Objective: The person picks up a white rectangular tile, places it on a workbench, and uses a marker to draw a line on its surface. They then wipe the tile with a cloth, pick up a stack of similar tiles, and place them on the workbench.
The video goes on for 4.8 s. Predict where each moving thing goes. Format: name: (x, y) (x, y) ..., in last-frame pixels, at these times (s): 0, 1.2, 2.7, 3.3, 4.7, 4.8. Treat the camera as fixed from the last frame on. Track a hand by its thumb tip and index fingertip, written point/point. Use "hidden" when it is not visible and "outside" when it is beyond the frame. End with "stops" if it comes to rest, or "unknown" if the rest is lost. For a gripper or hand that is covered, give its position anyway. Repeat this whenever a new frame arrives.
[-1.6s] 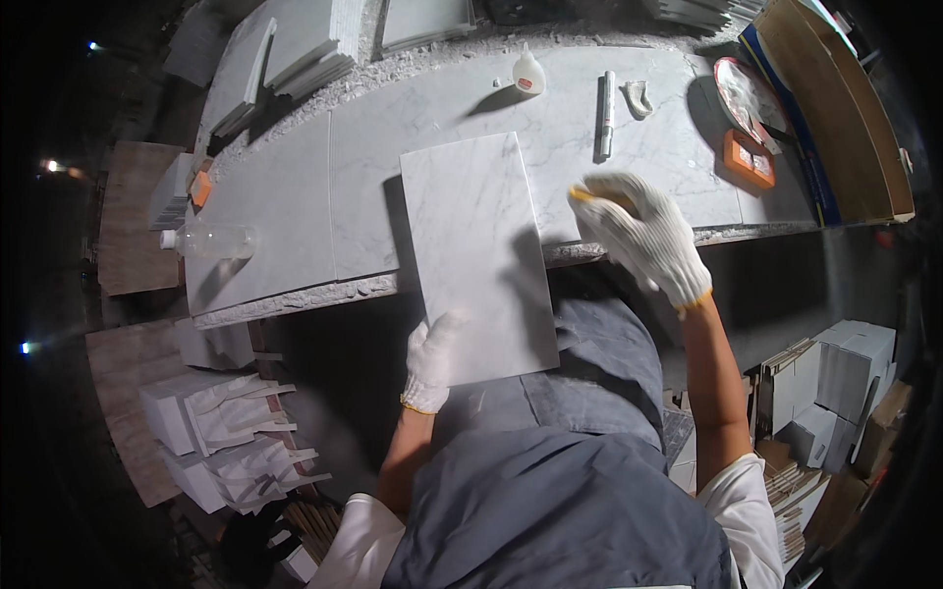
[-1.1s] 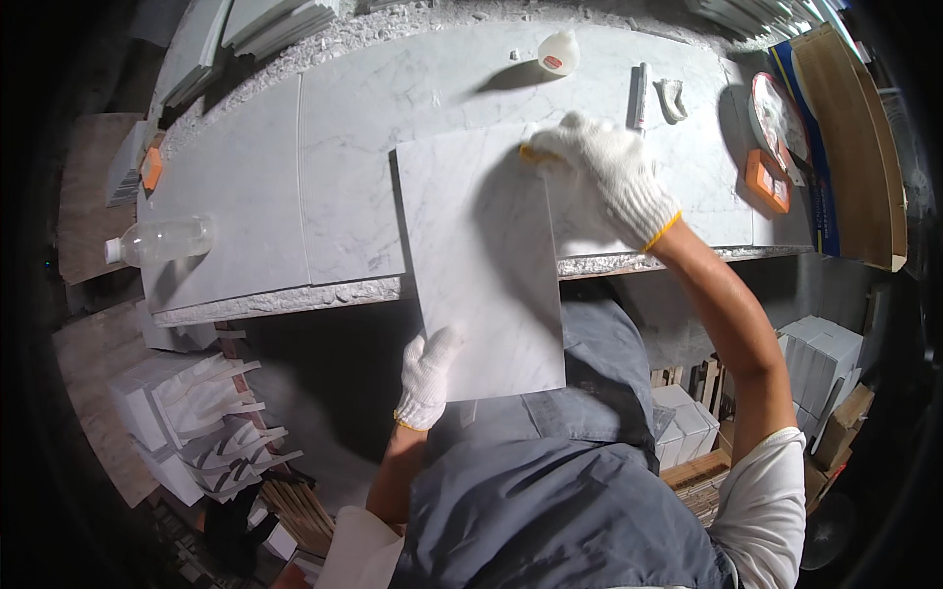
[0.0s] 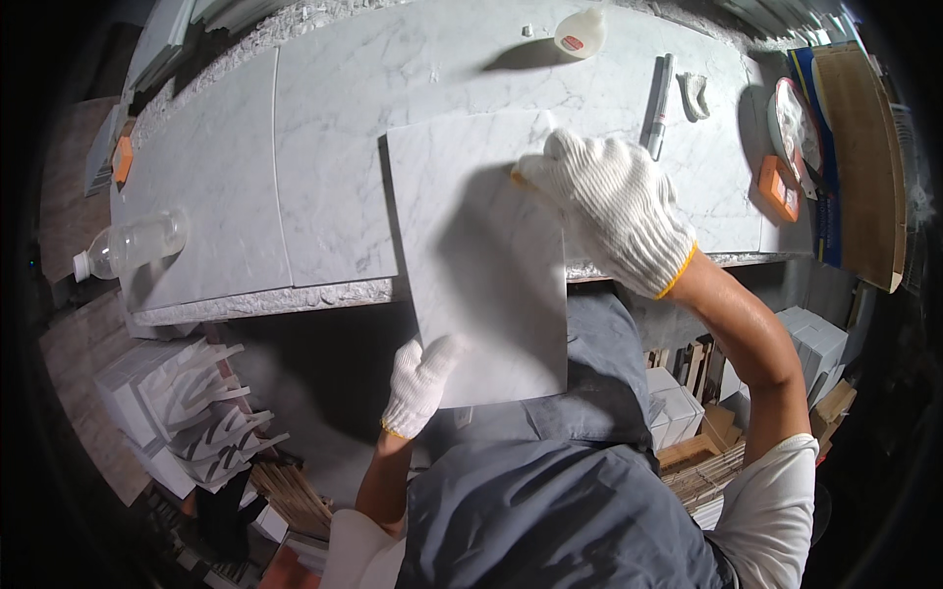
small yellow scraper: (520, 178) (502, 175) (542, 143) (540, 182) (530, 150) (532, 167)
right hand: (560, 176)/(533, 148) (548, 170)/(549, 146) (572, 162)/(563, 132) (560, 169)/(561, 142) (547, 154)/(556, 148) (546, 155)/(555, 148)

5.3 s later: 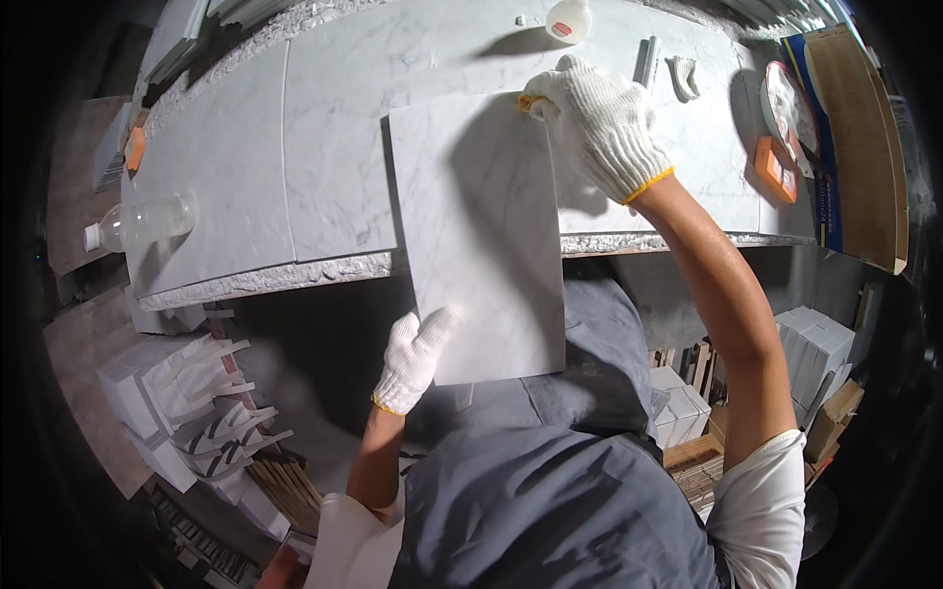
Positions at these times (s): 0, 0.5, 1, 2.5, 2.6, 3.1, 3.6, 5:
small yellow scraper: (526, 103) (528, 127) (542, 228) hidden hidden (563, 322) (590, 333) hidden
left hand: (453, 315)/(455, 320) (449, 311)/(452, 310) (442, 302)/(448, 299) (373, 289)/(388, 270) (373, 290)/(383, 270) (406, 290)/(422, 278) (419, 281)/(432, 272) (421, 278)/(420, 265)
right hand: (538, 116)/(543, 102) (541, 124)/(544, 109) (561, 238)/(553, 213) (561, 329)/(565, 338) (562, 329)/(565, 338) (564, 330)/(554, 326) (575, 357)/(536, 326) (542, 348)/(524, 323)

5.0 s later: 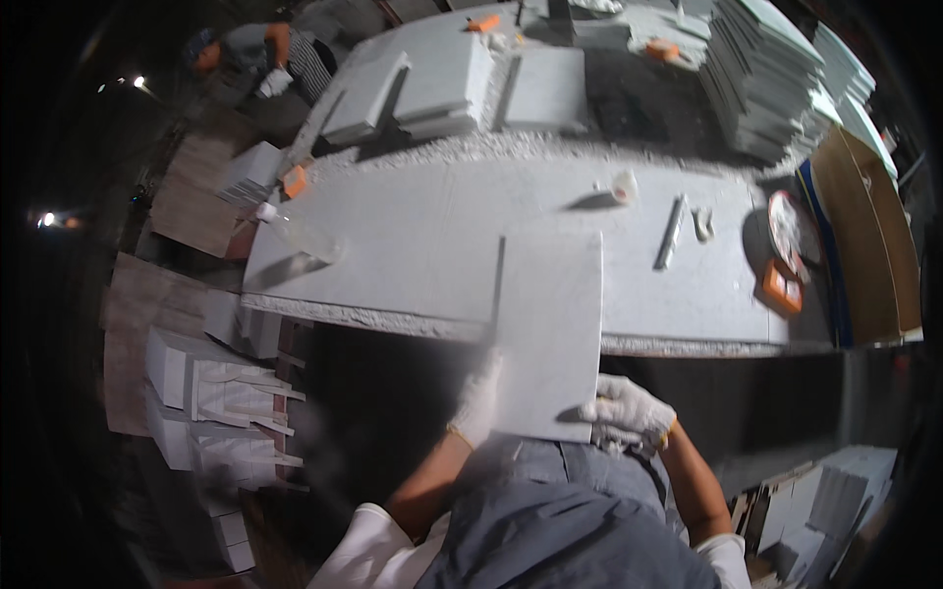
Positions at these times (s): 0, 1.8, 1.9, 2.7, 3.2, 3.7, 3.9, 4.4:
white marble tile: (548, 336) (388, 118) (386, 117) (400, 96) (416, 91) (427, 85) (431, 84) (441, 66)
small yellow scraper: hidden (582, 301) (582, 302) (581, 311) (578, 316) (576, 319) (576, 320) (580, 310)
left hand: (500, 360)/(499, 356) (361, 138)/(364, 142) (358, 134)/(361, 139) (364, 104)/(368, 113) (372, 90)/(385, 103) (384, 77)/(392, 93) (395, 76)/(399, 91) (449, 117)/(444, 104)
right hand: (579, 409)/(569, 398) (578, 306)/(573, 296) (578, 310)/(573, 298) (570, 320)/(571, 307) (568, 328)/(570, 311) (560, 334)/(566, 316) (560, 335)/(565, 318) (564, 320)/(565, 306)

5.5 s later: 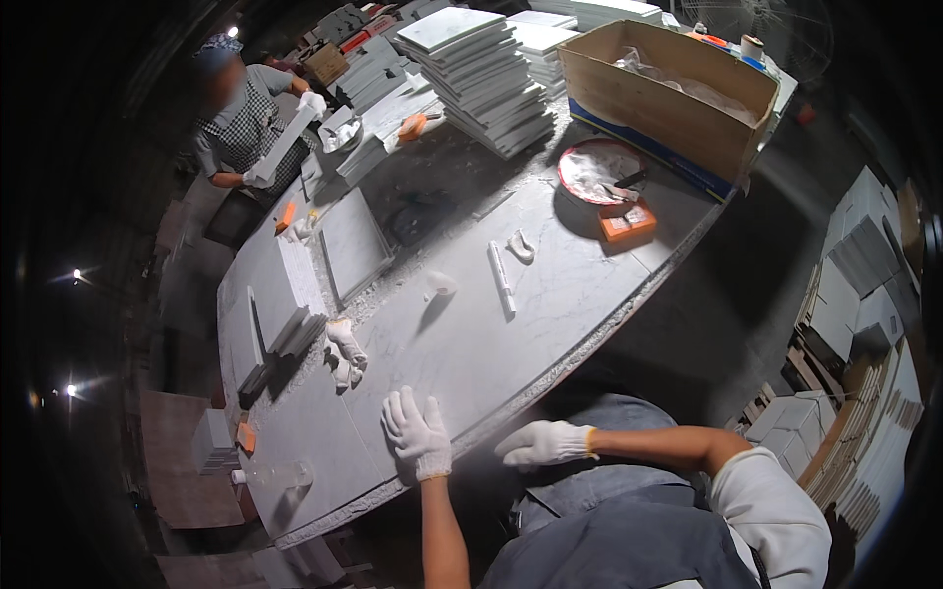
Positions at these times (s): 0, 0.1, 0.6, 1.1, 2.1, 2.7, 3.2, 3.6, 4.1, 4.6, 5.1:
white marker pen: (502, 277) (502, 277) (502, 277) (502, 277) (499, 266) (564, 222) (560, 230) (559, 229) (556, 228) (561, 234) (561, 234)
small white squeeze bottle: (441, 284) (441, 284) (441, 284) (441, 284) (441, 284) (441, 284) (449, 273) (526, 233) stops
small white cloth scrap: (522, 247) (522, 247) (522, 247) (522, 247) hidden hidden (559, 210) stops
left hand: (432, 400)/(408, 390) (435, 403)/(411, 394) (428, 403)/(412, 398) (425, 403)/(416, 401) (463, 356)/(434, 347) (467, 312)/(424, 286) (472, 283)/(445, 266) (546, 239)/(523, 230) (525, 313)/(504, 281) (433, 353)/(420, 336) (396, 368)/(375, 356)
right hand: (509, 460)/(502, 450) (503, 479)/(497, 473) (518, 441)/(521, 450) (517, 439)/(523, 448) (514, 279)/(502, 247) (580, 244)/(577, 217) (576, 255)/(579, 225) (581, 253)/(581, 224) (581, 249)/(580, 220) (602, 248)/(596, 222) (549, 342)/(533, 329)

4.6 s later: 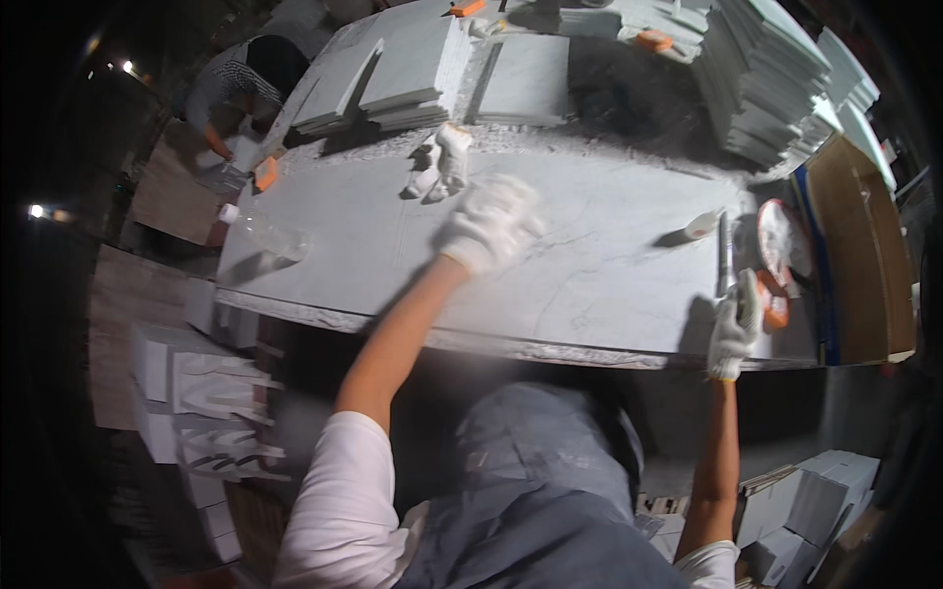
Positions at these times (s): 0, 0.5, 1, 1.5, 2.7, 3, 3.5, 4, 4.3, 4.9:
clear plastic water bottle: (268, 236) (268, 236) (268, 236) (268, 236) (268, 236) (268, 236) (268, 236) (268, 236) (268, 236) (345, 205)
left hand: (531, 236)/(529, 209) (481, 218)/(469, 191) (525, 268)/(512, 237) (410, 283)/(385, 266) (403, 373)/(398, 342) (464, 313)/(460, 292) (448, 239)/(436, 218) (349, 404)/(349, 406) (274, 355)/(276, 354) (221, 341)/(222, 337)
right hand: (733, 296)/(748, 274) (637, 326)/(636, 302) (580, 300)/(575, 278) (593, 286)/(591, 266) (560, 298)/(572, 248) (489, 387)/(479, 373) (587, 316)/(585, 302) (500, 305)/(496, 277) (344, 270)/(357, 219) (383, 216)/(397, 193)

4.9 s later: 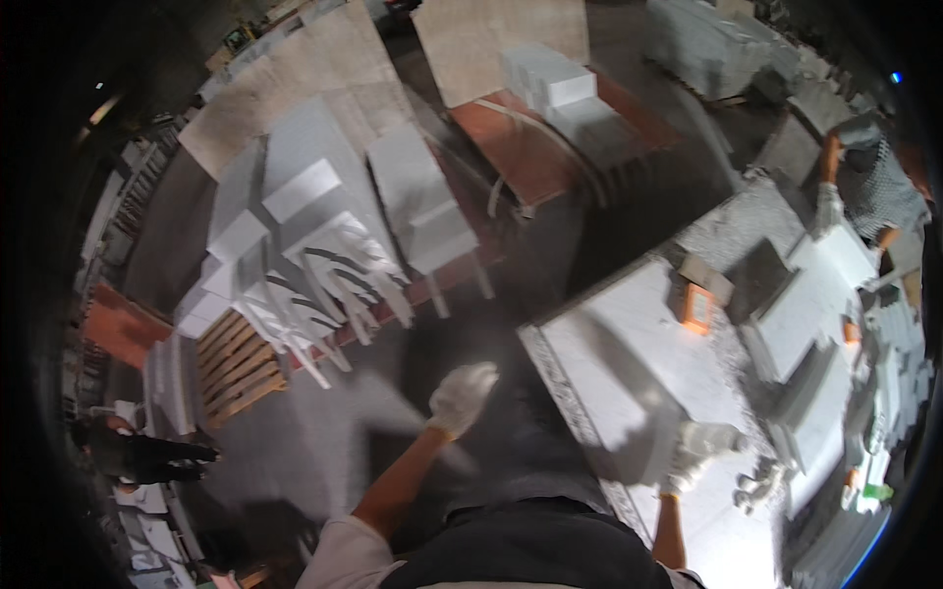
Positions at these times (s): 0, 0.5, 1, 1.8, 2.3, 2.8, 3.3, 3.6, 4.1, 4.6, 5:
clear plastic water bottle: (710, 439) (670, 418) (670, 418) hidden hidden hidden hidden hidden hidden hidden hidden
left hand: (489, 382)/(489, 373) (403, 361)/(403, 360) (342, 283)/(344, 292) (472, 176)/(472, 183) (465, 186)/(466, 190) (543, 107)/(543, 111) (570, 96)/(566, 105) (573, 99)/(569, 107) (544, 83)/(541, 90) stops
right hand: (698, 439)/(719, 436) (666, 433)/(689, 435) (546, 341)/(572, 340) (593, 207)/(605, 203) (592, 161)/(597, 170) (616, 101)/(619, 108) (615, 80)/(616, 83) (610, 75)/(613, 78) (583, 74)/(589, 77) stops

